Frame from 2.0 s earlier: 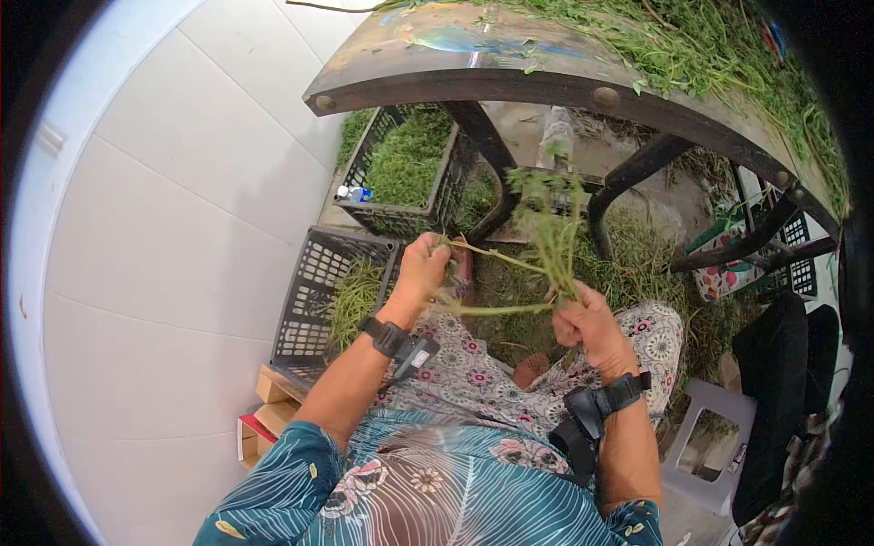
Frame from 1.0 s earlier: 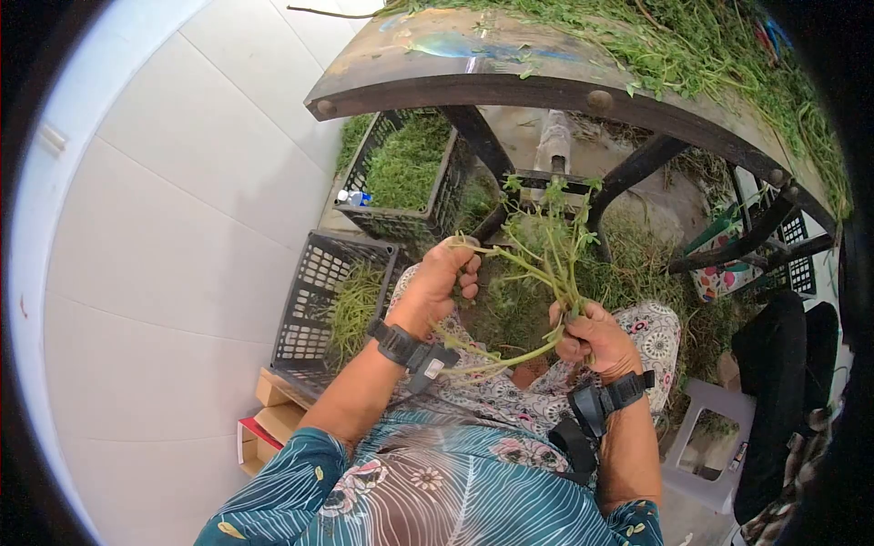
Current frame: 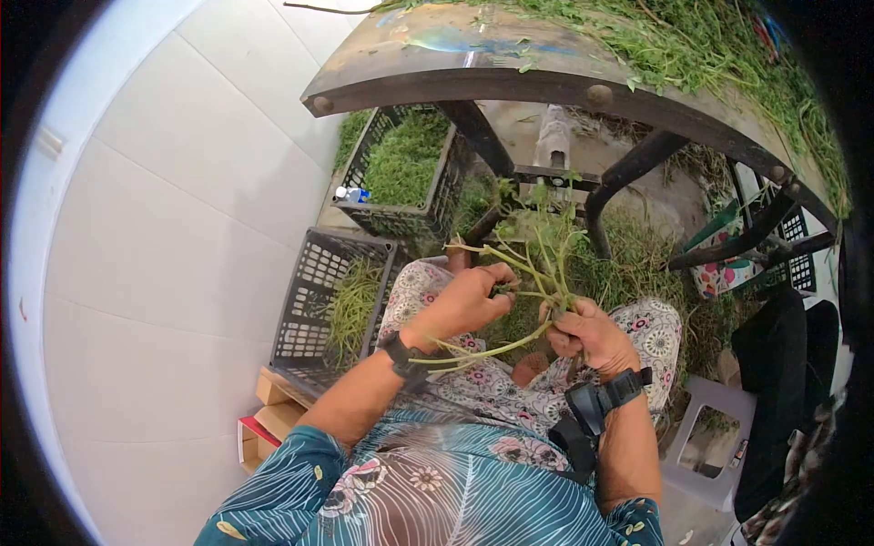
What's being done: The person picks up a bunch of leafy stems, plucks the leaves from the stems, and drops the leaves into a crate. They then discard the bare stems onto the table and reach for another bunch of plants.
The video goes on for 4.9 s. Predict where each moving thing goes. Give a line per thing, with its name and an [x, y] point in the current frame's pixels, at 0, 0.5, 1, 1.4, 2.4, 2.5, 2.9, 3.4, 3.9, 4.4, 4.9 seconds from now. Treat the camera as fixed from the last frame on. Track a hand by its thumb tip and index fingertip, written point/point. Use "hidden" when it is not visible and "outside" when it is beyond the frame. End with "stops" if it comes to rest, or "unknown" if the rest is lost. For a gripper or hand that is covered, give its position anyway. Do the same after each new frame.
branching leafy stem bunch: [560, 292] [579, 279] [586, 271] [583, 266] [585, 260] [587, 261] [585, 264] [575, 268] [583, 268] [571, 275] [554, 277]
left hand: [509, 298]/[511, 281] [492, 286]/[495, 279] [456, 246]/[464, 250] [457, 238]/[470, 242] [406, 205]/[418, 206] [425, 220]/[436, 222] [408, 224]/[420, 225] [384, 241]/[398, 243] [384, 244]/[398, 246] [505, 296]/[519, 304] [510, 304]/[522, 295]
right hand: [555, 315]/[545, 315] [571, 300]/[559, 299] [578, 294]/[569, 289] [577, 280]/[569, 278] [578, 271]/[575, 275] [578, 271]/[576, 275] [574, 275]/[573, 281] [568, 279]/[568, 286] [574, 278]/[570, 283] [563, 285]/[565, 291] [545, 286]/[546, 289]

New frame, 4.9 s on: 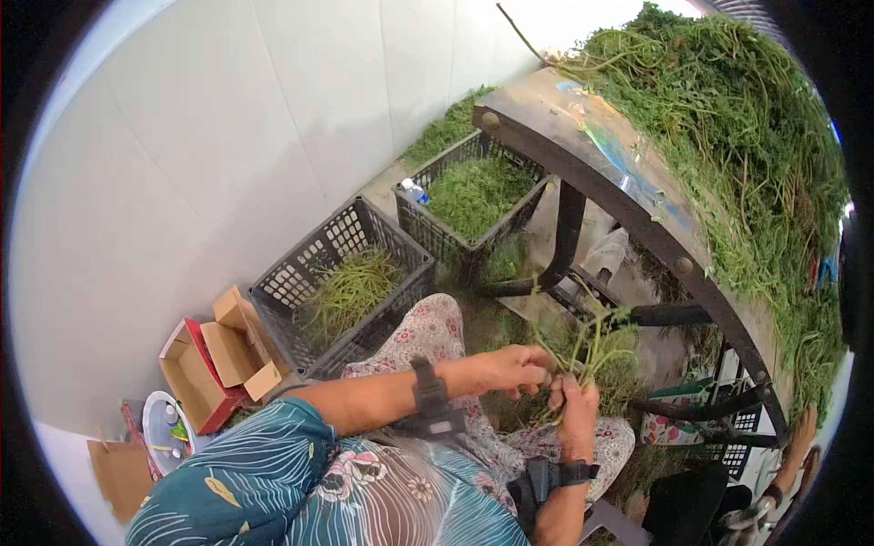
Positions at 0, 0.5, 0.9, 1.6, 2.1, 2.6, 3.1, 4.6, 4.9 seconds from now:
branching leafy stem bunch: [582, 370] [563, 363] [560, 365] [557, 366] [555, 369] [539, 375] stops
left hand: [549, 375]/[551, 370] [535, 360]/[540, 356] [534, 327]/[533, 327] [491, 307]/[492, 307] [522, 287]/[528, 283] [530, 319]/[529, 305] [522, 322]/[522, 321] [531, 331]/[530, 320] [508, 337]/[504, 326]
right hand: [570, 373]/[566, 374] [553, 376]/[549, 371] [548, 382]/[544, 375] [550, 387]/[545, 382] [549, 387]/[545, 378] [537, 398]/[535, 383] [533, 402]/[532, 387] [532, 403]/[531, 388] [538, 399]/[537, 382]

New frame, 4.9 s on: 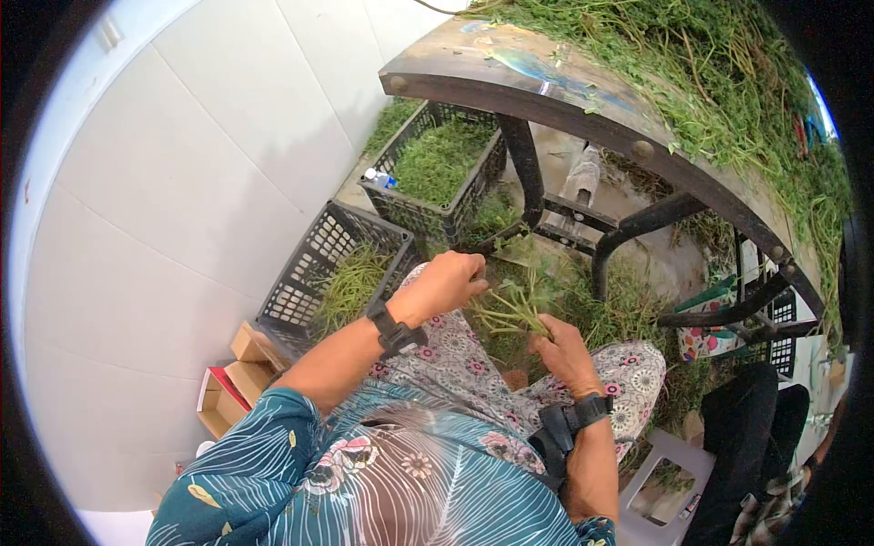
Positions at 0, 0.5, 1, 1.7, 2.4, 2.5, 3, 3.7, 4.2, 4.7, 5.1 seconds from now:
branching leafy stem bunch: [527, 317] [537, 305] [525, 312] [538, 306] [563, 291] [543, 301] [544, 303] [537, 309] [552, 303] [555, 298] [544, 293]
handful of green leaves: hidden [433, 253] [469, 242] [460, 254] [449, 266] [462, 268] [509, 274] [506, 295] [518, 288] [433, 266] hidden
left hand: [483, 281]/[477, 272] [447, 229]/[452, 225] [489, 249]/[488, 239] [475, 266]/[465, 275] [461, 255]/[467, 259] [471, 256]/[477, 260] [529, 281]/[529, 276] [517, 301]/[516, 290] [536, 300]/[533, 303] [443, 261]/[448, 262] [415, 134]/[408, 141]
right hand: [536, 339]/[532, 321] [540, 334]/[533, 317] [530, 339]/[522, 329] [545, 334]/[541, 316] [556, 316]/[554, 308] [548, 322]/[543, 310] [544, 329]/[540, 311] [543, 332]/[537, 314] [553, 315]/[551, 305] [552, 315]/[550, 322] [542, 309]/[539, 310]

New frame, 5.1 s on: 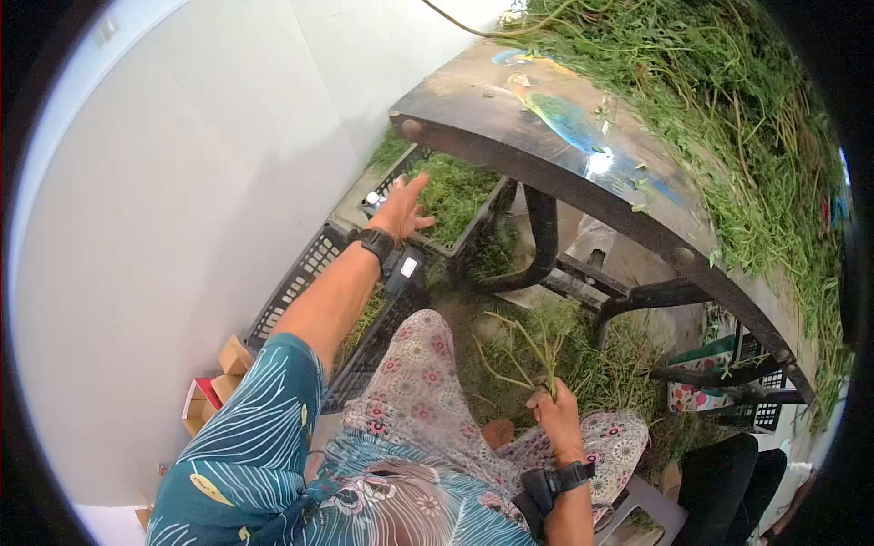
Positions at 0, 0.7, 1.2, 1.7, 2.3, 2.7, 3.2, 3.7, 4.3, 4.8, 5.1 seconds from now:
branching leafy stem bunch: [545, 374] [550, 373] [542, 393] [521, 396] [515, 403] [522, 396] [524, 397] [521, 394] stops
left hand: [426, 180]/[417, 182] [526, 352]/[532, 349] [524, 345]/[532, 343] [512, 349]/[516, 348] [530, 361]/[528, 360] [510, 352]/[522, 353] [521, 362]/[530, 356] [510, 363]/[521, 359] [502, 365]/[514, 361] [501, 355]/[510, 349] [488, 347]/[504, 339]
right hand: [540, 391]/[537, 389] [550, 394]/[552, 372] [541, 412]/[543, 388] [530, 416]/[528, 394] [526, 422]/[522, 401] [529, 420]/[528, 398] [529, 419]/[529, 397] stops

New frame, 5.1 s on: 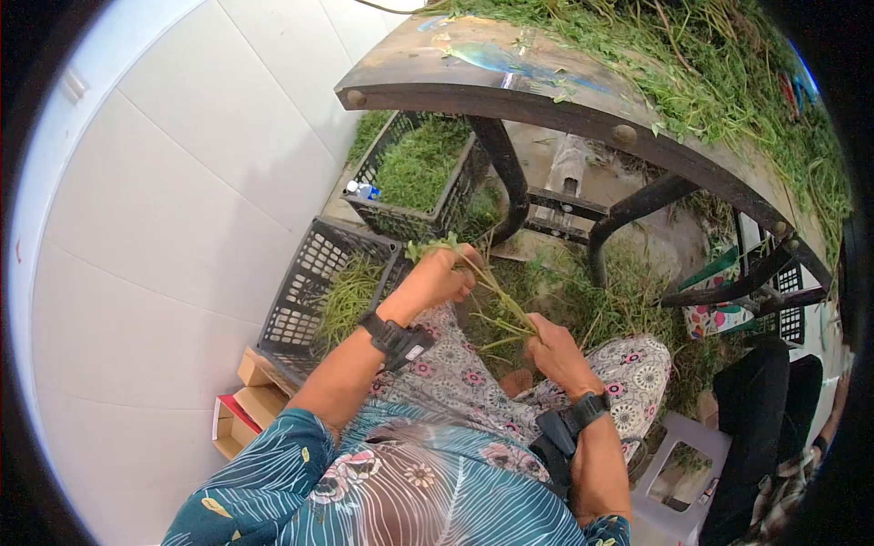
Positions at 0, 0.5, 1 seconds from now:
left hand: [467, 275]/[480, 263] [476, 253]/[482, 247] [439, 269]/[438, 263]

